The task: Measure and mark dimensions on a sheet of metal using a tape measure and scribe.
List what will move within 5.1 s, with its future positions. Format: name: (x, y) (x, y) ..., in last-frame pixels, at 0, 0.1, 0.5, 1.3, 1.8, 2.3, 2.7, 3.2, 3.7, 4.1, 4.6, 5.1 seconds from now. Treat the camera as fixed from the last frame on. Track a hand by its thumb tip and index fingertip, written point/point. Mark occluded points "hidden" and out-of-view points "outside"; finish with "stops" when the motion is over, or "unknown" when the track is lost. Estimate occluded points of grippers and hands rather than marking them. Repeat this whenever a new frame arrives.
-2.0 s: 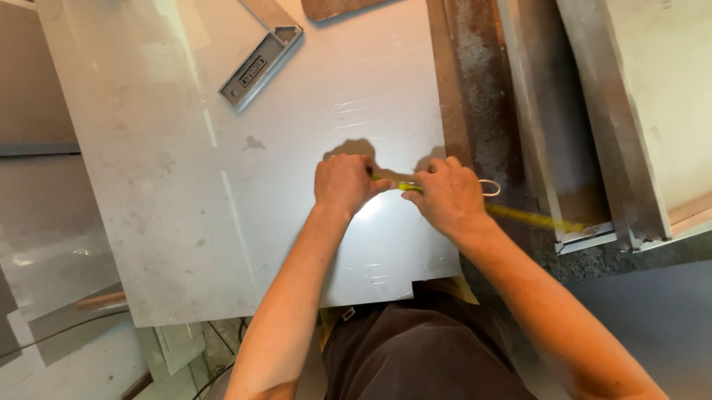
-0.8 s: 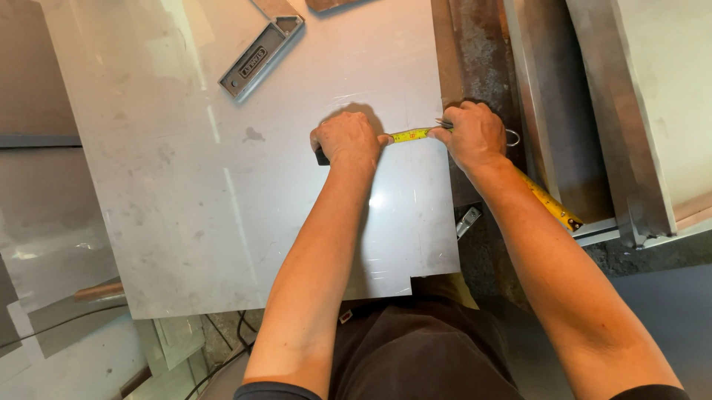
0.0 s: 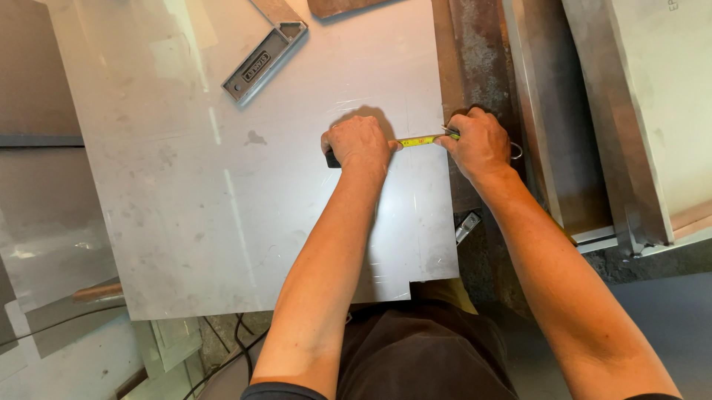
thin metal scribe with loop end: (453, 131) (452, 132) (471, 122) (454, 132) (452, 134) (453, 135) (452, 136) (453, 134) (433, 158) (425, 163) stops
right hand: (437, 145)/(451, 134) (438, 145)/(451, 134) (461, 140)/(473, 131) (445, 151)/(457, 139) (443, 153)/(455, 141) (443, 154)/(455, 141) (443, 155)/(456, 142) (438, 158)/(455, 140) (431, 171)/(430, 154) (424, 177)/(421, 160) stops

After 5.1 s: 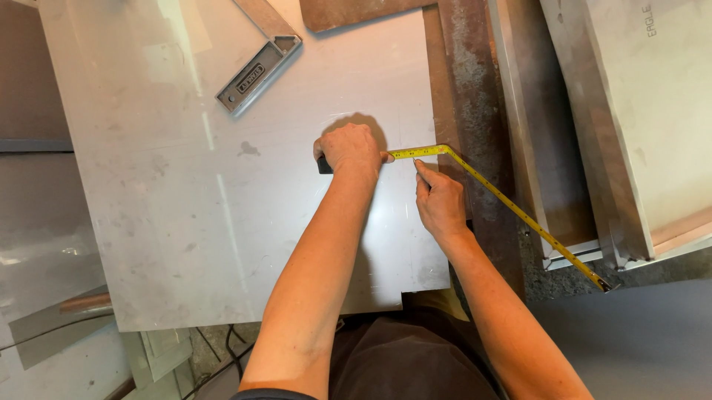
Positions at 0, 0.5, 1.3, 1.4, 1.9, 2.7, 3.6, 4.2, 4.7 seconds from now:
thin metal scribe with loop end: (417, 164) (417, 165) (417, 162) (418, 182) (418, 164) (420, 165) stops

